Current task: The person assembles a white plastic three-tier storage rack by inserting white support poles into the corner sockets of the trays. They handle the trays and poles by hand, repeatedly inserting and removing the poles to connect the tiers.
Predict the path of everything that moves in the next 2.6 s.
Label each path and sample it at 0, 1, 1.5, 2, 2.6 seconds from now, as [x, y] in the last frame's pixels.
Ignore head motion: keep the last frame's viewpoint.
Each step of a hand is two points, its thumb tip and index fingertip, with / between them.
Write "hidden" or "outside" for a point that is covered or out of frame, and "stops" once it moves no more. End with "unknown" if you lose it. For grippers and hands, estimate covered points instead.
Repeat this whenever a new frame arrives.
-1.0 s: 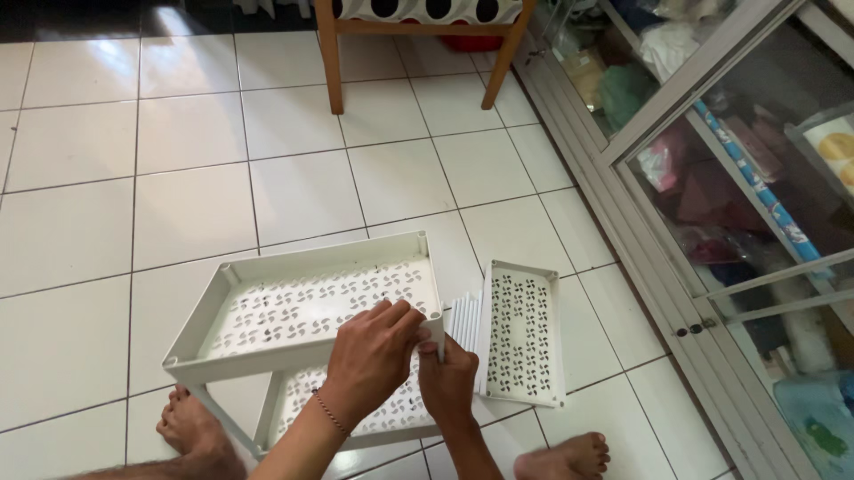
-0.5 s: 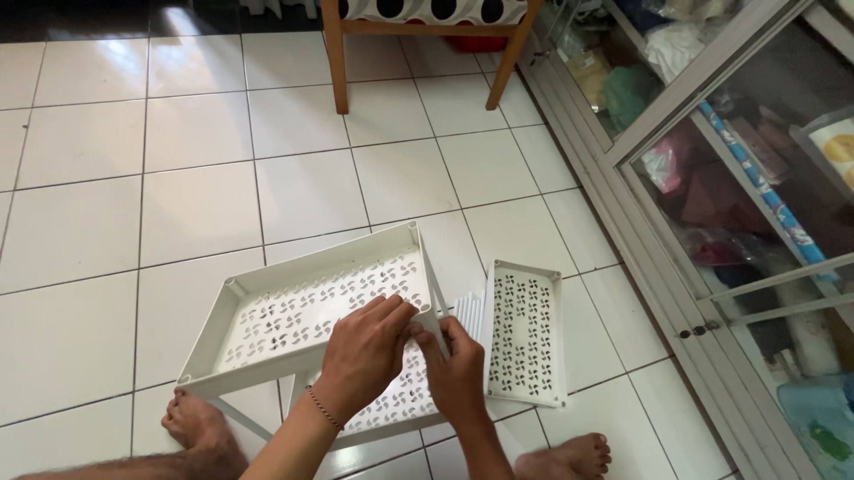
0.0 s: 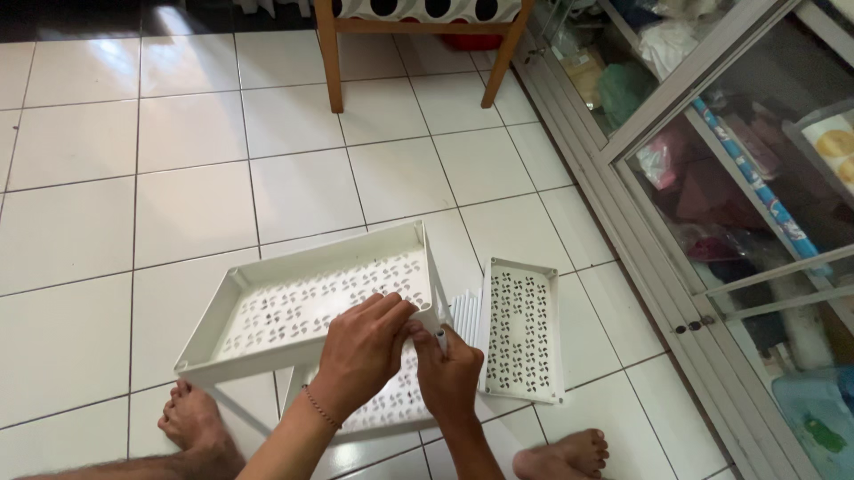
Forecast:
white plastic two-tier rack assembly: [318, 317] [377, 287] [389, 293] [394, 279] [364, 275]
left hand: [417, 322]/[408, 321] [390, 370]/[395, 344] [379, 326]/[382, 318] [420, 326]/[413, 293] [441, 289]/[415, 296]
right hand: [418, 329]/[423, 338] [413, 318]/[435, 314] [458, 317]/[470, 327] [444, 314]/[439, 319] [405, 331]/[402, 338]

